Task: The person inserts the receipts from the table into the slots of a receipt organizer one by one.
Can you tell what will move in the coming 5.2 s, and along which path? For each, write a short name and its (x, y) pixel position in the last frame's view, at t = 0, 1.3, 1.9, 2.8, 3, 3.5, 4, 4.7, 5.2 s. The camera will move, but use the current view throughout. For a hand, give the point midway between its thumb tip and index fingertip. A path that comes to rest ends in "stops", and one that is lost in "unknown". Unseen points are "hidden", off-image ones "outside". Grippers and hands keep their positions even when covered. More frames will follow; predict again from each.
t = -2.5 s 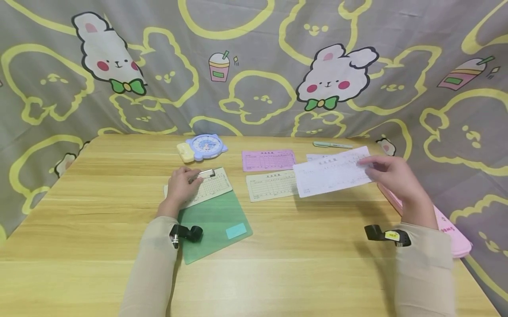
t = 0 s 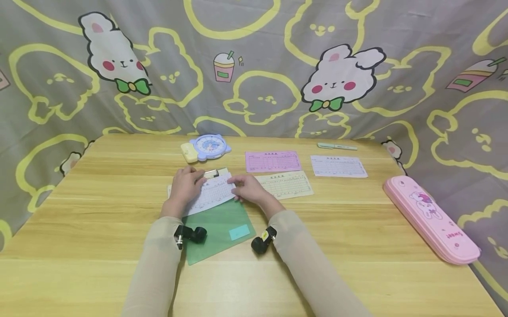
right hand: (229, 188) (225, 182) (230, 182) (286, 175) (296, 174) (303, 178) (302, 181) (304, 179) (308, 181)

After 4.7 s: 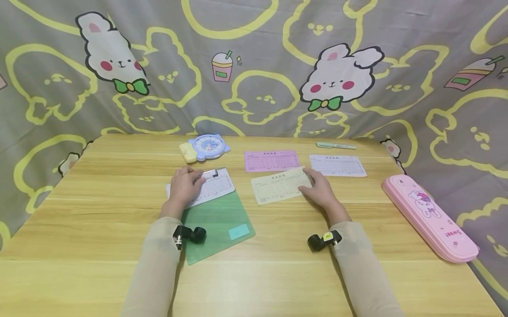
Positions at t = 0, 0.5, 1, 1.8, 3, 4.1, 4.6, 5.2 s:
yellow paper receipt: (281, 185) (281, 186) (277, 180) (232, 195) (209, 192) (206, 188) stops
right hand: (303, 178) (307, 180) (306, 174) (261, 185) (229, 188) (227, 185) stops

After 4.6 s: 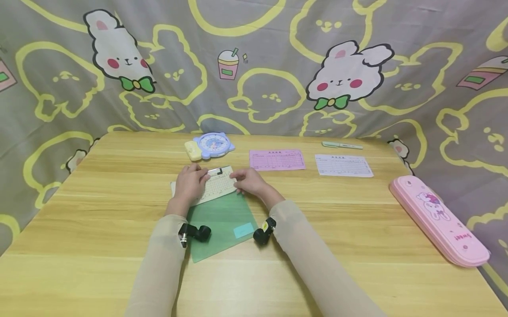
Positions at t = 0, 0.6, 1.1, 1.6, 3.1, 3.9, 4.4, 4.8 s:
right hand: (231, 182) (232, 182) (251, 180) (298, 164) (361, 161) (359, 163) (358, 166) (362, 167)

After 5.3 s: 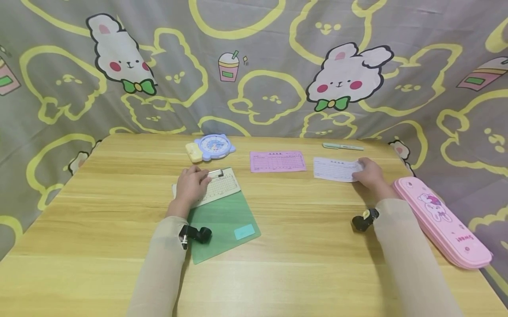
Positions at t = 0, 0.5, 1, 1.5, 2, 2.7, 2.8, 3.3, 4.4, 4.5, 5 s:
white paper receipt: (339, 170) (341, 157) (323, 146) (282, 156) (251, 182) (228, 198) (225, 198) (214, 196) (211, 192) stops
right hand: (361, 167) (365, 152) (347, 145) (306, 157) (276, 176) (251, 190) (247, 189) (235, 190) stops

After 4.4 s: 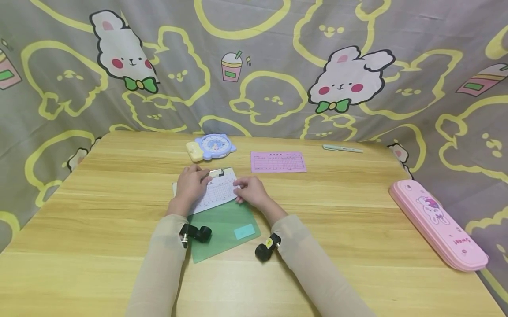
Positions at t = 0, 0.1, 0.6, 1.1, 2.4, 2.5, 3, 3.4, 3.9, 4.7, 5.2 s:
right hand: (233, 189) (233, 189) (233, 187) (232, 185) (237, 186) (239, 186) (267, 170) (293, 155) (296, 157) (297, 161) (297, 163)

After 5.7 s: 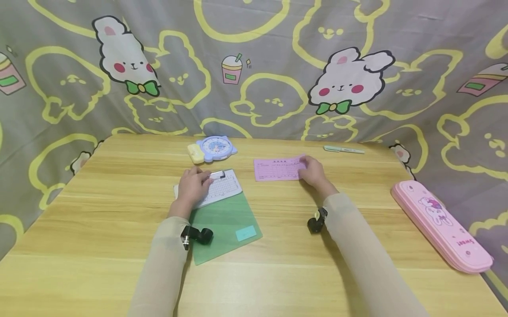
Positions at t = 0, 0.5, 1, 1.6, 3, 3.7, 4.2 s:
pink paper receipt: (280, 168) (280, 164) (257, 176) (233, 196) (215, 194) (212, 192) (209, 190)
right hand: (303, 164) (304, 159) (284, 169) (259, 186) (236, 189) (235, 188) (233, 186)

